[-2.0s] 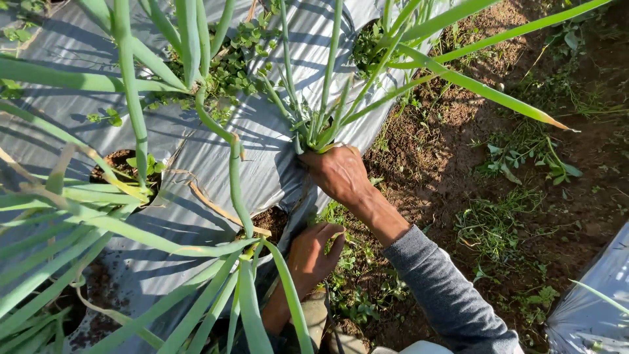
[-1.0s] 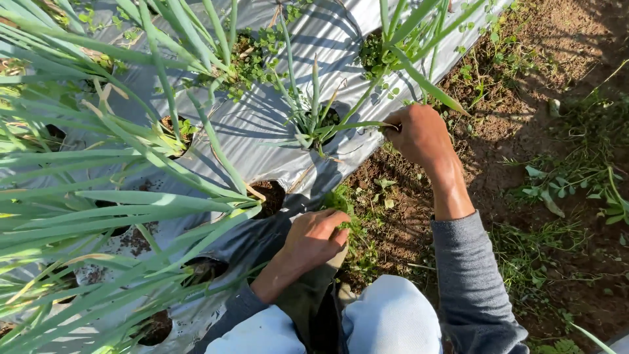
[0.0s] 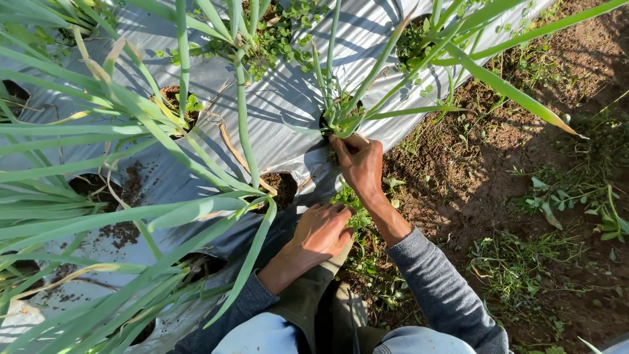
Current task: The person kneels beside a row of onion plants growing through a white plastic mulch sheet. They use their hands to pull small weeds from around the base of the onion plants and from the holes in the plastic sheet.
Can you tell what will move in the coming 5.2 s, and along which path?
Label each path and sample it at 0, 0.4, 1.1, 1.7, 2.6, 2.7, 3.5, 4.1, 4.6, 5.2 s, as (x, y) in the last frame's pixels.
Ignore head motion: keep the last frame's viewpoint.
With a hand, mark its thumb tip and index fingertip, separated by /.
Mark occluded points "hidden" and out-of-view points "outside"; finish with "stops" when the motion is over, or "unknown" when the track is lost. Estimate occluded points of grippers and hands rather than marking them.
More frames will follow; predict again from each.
small light-green weed sprig: (342, 134) (343, 138) (388, 132) hidden hidden hidden hidden hidden hidden hidden
weed tuft with thin grassy blades: hidden hidden hidden hidden (340, 104) (342, 105) (358, 101) (376, 109) hidden hidden
left hand: (350, 227)/(351, 219) (351, 230)/(353, 220) (353, 232)/(356, 221) (366, 187)/(377, 174) (318, 170)/(332, 130) (317, 171)/(333, 131) (313, 175)/(331, 138) (312, 173)/(332, 134) (316, 183)/(330, 145) (312, 176)/(329, 140)
right hand: (333, 142)/(336, 143) (330, 144)/(338, 149) (386, 146)/(389, 138) (358, 134)/(352, 118) (347, 119)/(336, 108) (345, 117)/(338, 108) (353, 114)/(361, 102) (374, 123)/(378, 112) (350, 130)/(344, 116) (346, 116)/(349, 123)

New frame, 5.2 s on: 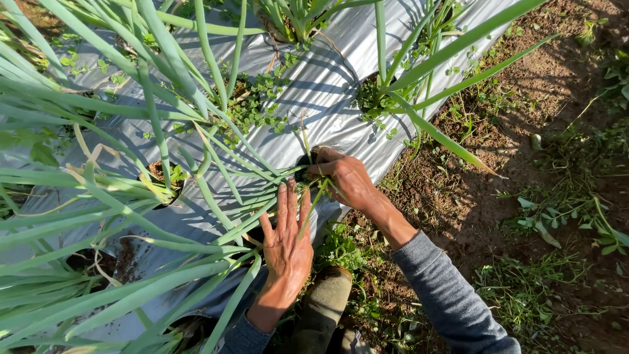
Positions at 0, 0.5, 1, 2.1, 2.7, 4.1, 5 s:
thin-stemmed weed sprig: (318, 183) (297, 177) (347, 161) hidden hidden hidden hidden
left hand: (295, 229)/(305, 193) (297, 236)/(304, 201) (290, 236)/(305, 193) (357, 264)/(377, 246) (348, 238)/(354, 226) (339, 257)/(348, 244) (344, 246)/(342, 248)
right hand: (314, 172)/(320, 176) (304, 183)/(304, 180) (336, 168)/(328, 168) (402, 184)/(387, 173) (371, 113)/(370, 118) (374, 123)/(375, 132) (353, 106)/(364, 108)

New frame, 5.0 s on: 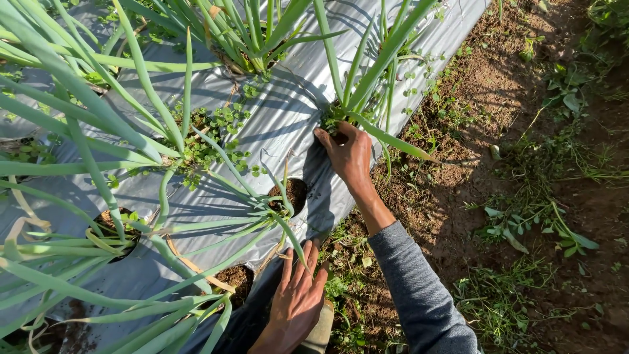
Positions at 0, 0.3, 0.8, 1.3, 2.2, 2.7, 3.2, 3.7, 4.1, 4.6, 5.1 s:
clump of clover-like weeds: (332, 119) (329, 117) (342, 141) (338, 116) (338, 134) (335, 134) (327, 129) (332, 138) (332, 116) (331, 147) (363, 168)
left hand: (320, 274)/(319, 276) (315, 271)/(322, 273) (319, 283)/(326, 270) (320, 275)/(320, 271) (325, 280)/(324, 281) (319, 274)/(316, 268) (304, 266)/(318, 250) (316, 276)/(319, 278) (292, 293)/(319, 265) (318, 275)/(320, 275) (320, 292)/(324, 275)
right hand: (317, 133)/(329, 133) (318, 130)/(322, 126) (341, 156)/(351, 168) (341, 136)/(327, 123) (347, 152)/(340, 135) (345, 145)/(342, 132) (333, 141)/(334, 134) (343, 155)/(340, 152) (340, 129)/(341, 141) (341, 165)/(335, 155) (372, 180)/(362, 161)

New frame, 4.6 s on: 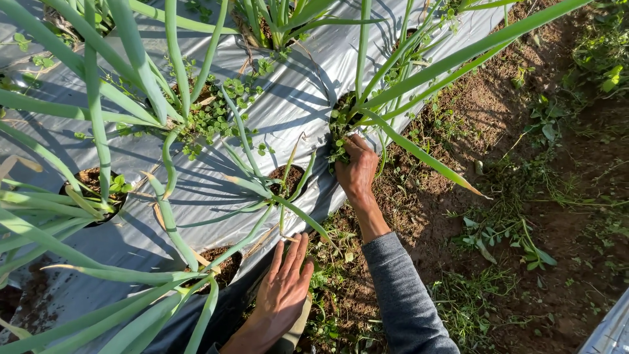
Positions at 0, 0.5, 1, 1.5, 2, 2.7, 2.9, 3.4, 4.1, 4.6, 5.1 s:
clump of clover-like weeds: (340, 138) (376, 165) (412, 213) (377, 214) stops
trailing small-leaved weed: hidden hidden hidden hidden (362, 134) (363, 135) (358, 136) (365, 129) (415, 129) (382, 169) hidden
left hand: (306, 265)/(308, 265) (305, 282)/(311, 265) (312, 290)/(329, 262) (314, 292)/(327, 263) (312, 268)/(310, 268) (309, 266)/(307, 261) (311, 269)/(308, 254) (307, 269)/(308, 271) (307, 282)/(316, 264) (306, 286)/(317, 266) (311, 279)/(310, 276)
right hand: (344, 157)/(340, 147) (376, 176)/(369, 156) (396, 203)/(397, 193) (374, 213)/(374, 189) (355, 131)/(356, 134) (356, 139)/(355, 130) (353, 139)/(361, 129) (359, 135)/(362, 133) (394, 140)/(407, 146) (384, 183)/(384, 179) (371, 168)/(371, 161)

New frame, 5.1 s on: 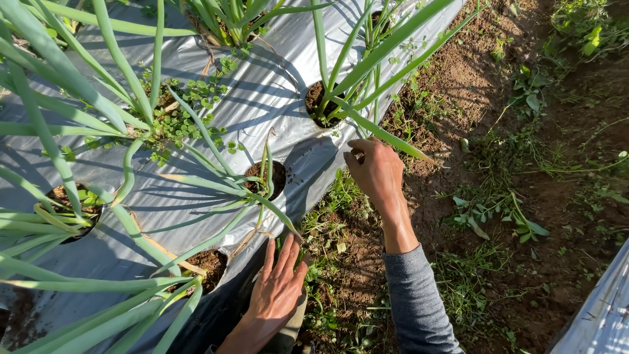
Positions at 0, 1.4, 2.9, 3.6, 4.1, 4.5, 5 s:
tiny weed seedling: hidden (314, 121) (318, 111) (326, 181) hidden hidden hidden
left hand: (301, 272)/(300, 269) (299, 271)/(294, 254) (298, 266)/(299, 264) (300, 283)/(307, 259) (295, 279)/(300, 264) (284, 280)/(304, 256) (284, 266)/(291, 248)
right hand: (348, 155)/(348, 149) (320, 130)/(314, 133) (320, 119)/(315, 113) (331, 189)/(333, 187) (323, 144)/(322, 134) (308, 115)/(305, 121) (321, 172)/(327, 170)

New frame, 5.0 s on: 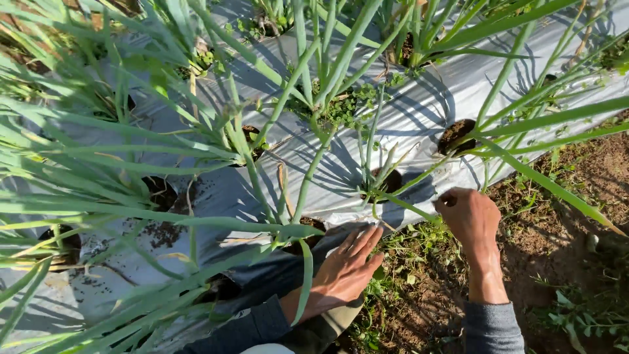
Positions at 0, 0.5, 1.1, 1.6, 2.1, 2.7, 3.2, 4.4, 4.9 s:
broad-leaved bright green weed: (258, 141) (258, 141) hidden hidden hidden hidden hidden (224, 153) (252, 167)
left hand: (365, 267)/(379, 254) (321, 227)/(315, 212) (314, 226)/(299, 201) (295, 243)/(294, 210) (293, 234)/(290, 210) (292, 236)/(291, 210) (294, 237)/(291, 219) (292, 230)/(285, 211) (296, 239)/(293, 211)
right hand: (436, 201)/(442, 202) (316, 191)/(307, 175) (270, 150)/(265, 141) (260, 163)/(259, 143) (278, 130)/(260, 123) (271, 153)/(279, 155) (247, 177)/(235, 176) (240, 154)/(231, 149) (282, 173)/(274, 183)

